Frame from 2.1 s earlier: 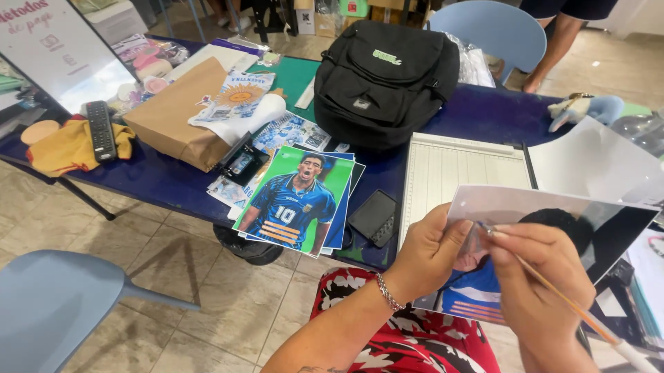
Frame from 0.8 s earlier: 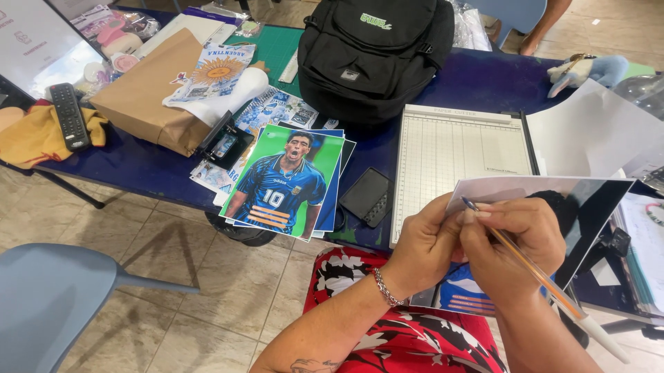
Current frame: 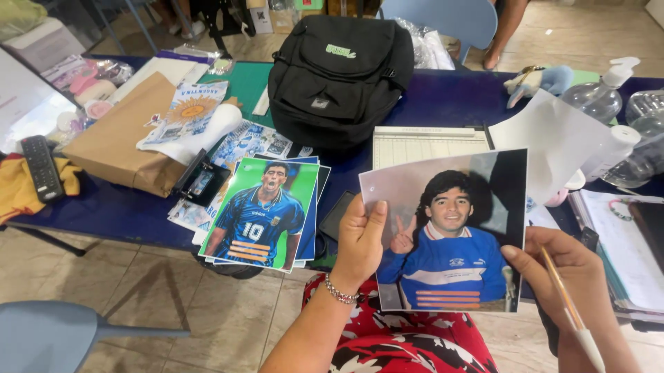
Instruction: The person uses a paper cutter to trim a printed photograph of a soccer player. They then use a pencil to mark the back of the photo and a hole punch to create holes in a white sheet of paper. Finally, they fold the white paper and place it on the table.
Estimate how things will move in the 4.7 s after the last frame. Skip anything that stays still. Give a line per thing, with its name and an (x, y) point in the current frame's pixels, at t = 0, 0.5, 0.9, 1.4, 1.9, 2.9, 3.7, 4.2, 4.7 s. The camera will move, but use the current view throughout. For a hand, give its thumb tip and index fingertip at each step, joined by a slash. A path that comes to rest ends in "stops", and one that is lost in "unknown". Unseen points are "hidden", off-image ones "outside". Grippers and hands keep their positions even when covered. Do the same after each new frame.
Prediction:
photo of man in blue sweatshirt: (448, 232) (461, 216) (452, 183) (464, 209) stops
white sheet of paper: (388, 296) (380, 224) (278, 158) (341, 162) (484, 203) (380, 213) (418, 339) (395, 332) (404, 349)
orange pen with white end: (569, 306) (591, 279) (506, 218) (555, 221) (548, 233) (534, 257) stops
black handheld hole punch: (588, 239) (588, 239) (588, 239) (588, 239) (597, 236) (619, 229) outside outside outside
left hand: (383, 204)/(393, 188) (387, 226)/(401, 218) (263, 205)/(271, 202) (315, 210)/(316, 206) (372, 225)/(407, 215) (319, 244)/(317, 216) outside/(300, 310) (316, 352)/(312, 304) (326, 358)/(328, 315)
right hand: (508, 251)/(516, 246) (524, 223)/(535, 209) (504, 192)/(512, 164) (562, 252)/(574, 277) (526, 261)/(525, 228) (629, 248)/(633, 224) outside outside outside

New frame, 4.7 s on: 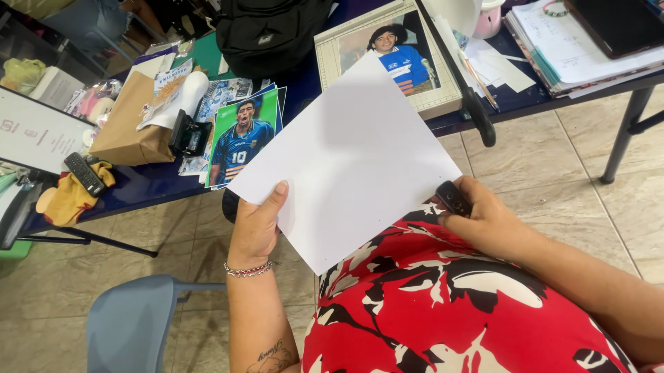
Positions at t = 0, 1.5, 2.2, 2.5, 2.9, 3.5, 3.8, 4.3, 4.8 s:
white sheet of paper: (344, 164) (357, 168) (355, 172) (355, 171) (355, 172) (356, 173) (359, 174) (326, 169) (314, 169)
black handheld hole punch: (453, 199) (452, 193) (449, 196) (448, 196) (447, 197) (452, 194) (454, 187) (435, 170) (404, 182)
left hand: (282, 182)/(276, 155) (294, 191)/(299, 165) (294, 193)/(301, 171) (293, 192)/(300, 171) (293, 192)/(301, 172) (296, 194)/(300, 170) (305, 199)/(304, 168) (376, 206)/(382, 184) (385, 193)/(402, 205)
right hand: (440, 221)/(442, 193) (440, 211)/(446, 198) (439, 214)/(444, 191) (438, 215)/(445, 194) (438, 213)/(448, 196) (438, 211)/(451, 189) (441, 201)/(455, 174) (415, 189)/(431, 162) (388, 199)/(406, 165)

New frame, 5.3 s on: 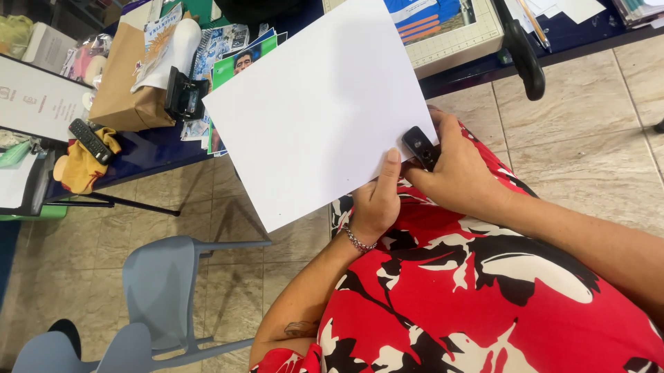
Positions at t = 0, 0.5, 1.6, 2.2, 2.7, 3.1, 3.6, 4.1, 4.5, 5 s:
white sheet of paper: (320, 112) (325, 111) (323, 126) (323, 126) (329, 112) (327, 110) (343, 86) (363, 91) (372, 93) (374, 93)
black handheld hole punch: (420, 148) (423, 151) (425, 150) (427, 152) (443, 147) (445, 138) (422, 156) stops
left hand: (394, 151)/(410, 153) (396, 158)/(401, 144) (405, 162)/(410, 155) (412, 163)/(417, 163) (302, 179)/(333, 147) (296, 177)/(297, 150) (320, 160)/(322, 138) (337, 159)/(337, 138) (343, 162)/(338, 138) (348, 162)/(343, 139)
right hand: (404, 167)/(426, 121) (410, 170)/(429, 124) (409, 168)/(429, 131) (416, 170)/(426, 136) (421, 164)/(439, 127) (421, 158)/(448, 103) (410, 180)/(421, 141) (412, 178)/(425, 153) (415, 180)/(425, 161) (417, 180)/(430, 160)

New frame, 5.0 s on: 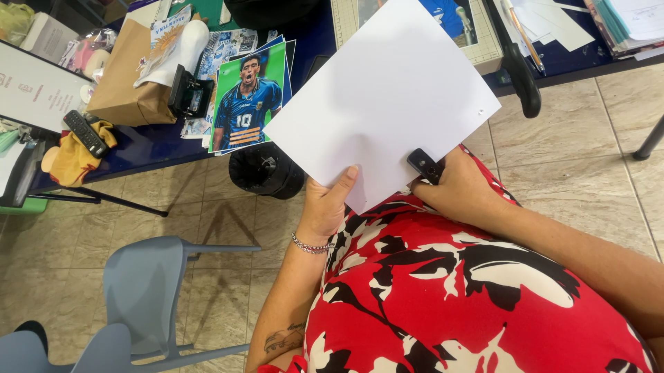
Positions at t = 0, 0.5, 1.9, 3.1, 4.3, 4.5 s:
white sheet of paper: (382, 102) (380, 103) (379, 113) (372, 115) (370, 118) (367, 109)
black handheld hole punch: (424, 166) (425, 166) (429, 162) (424, 152) stops
left hand: (353, 166)/(349, 144) (351, 167)/(349, 146) (363, 180)/(361, 152) (317, 126)/(317, 107) (314, 124)/(313, 105) (314, 123)/(313, 100)
right hand: (417, 188)/(430, 170) (417, 185)/(431, 168) (419, 180)/(431, 173) (418, 171)/(428, 148) (424, 168)/(431, 147) (426, 167)/(439, 143)

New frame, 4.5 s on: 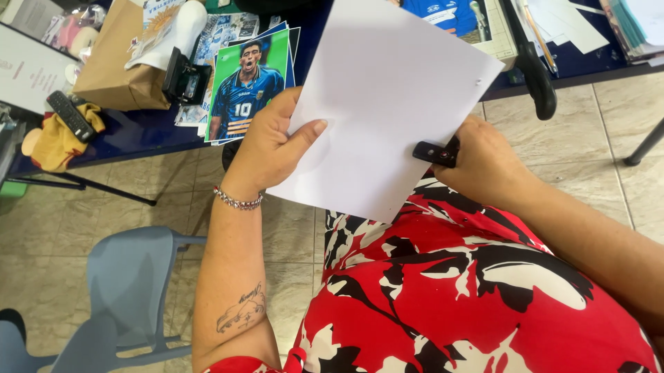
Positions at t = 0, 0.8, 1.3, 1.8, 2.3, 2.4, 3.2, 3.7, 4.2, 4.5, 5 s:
white sheet of paper: (382, 109) (373, 109) (371, 109) (370, 111) (368, 115) (368, 115) (380, 107) (376, 84) (383, 83) stops
black handheld hole punch: (436, 154) (435, 156) (437, 156) (438, 154) (436, 156) (435, 156) (440, 159) (433, 181) stops
left hand: (324, 121)/(325, 96) (314, 123)/(319, 91) (313, 125)/(319, 93) (315, 126)/(320, 94) (314, 129)/(319, 96) (315, 129)/(319, 96) (316, 140)/(323, 108) (317, 119)/(317, 82) (322, 117)/(323, 82) stops
right hand: (433, 170)/(447, 145) (425, 175)/(443, 155) (425, 172)/(447, 149) (424, 168)/(450, 146) (422, 169)/(456, 141) (421, 168)/(456, 143) (428, 171)/(444, 151) (432, 195)/(439, 167) (434, 194)/(446, 168) (422, 194)/(441, 169) (432, 198)/(443, 170)

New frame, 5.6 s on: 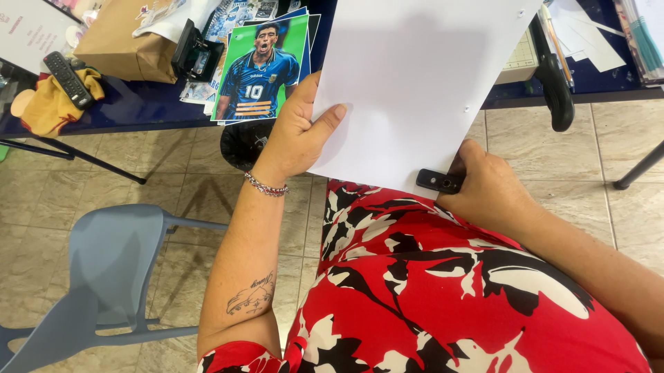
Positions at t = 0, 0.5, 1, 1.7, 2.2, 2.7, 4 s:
left hand: (343, 106)/(348, 73) (349, 106)/(351, 72) (346, 120)/(350, 85) (342, 118)/(345, 84) (341, 119)/(344, 86) (345, 121)/(348, 89) (341, 125)/(344, 92)
right hand: (444, 198)/(455, 170) (437, 200)/(457, 180) (433, 201)/(453, 168) (435, 198)/(455, 160) (435, 199)/(456, 158) (421, 204)/(453, 167) (422, 205)/(452, 171)

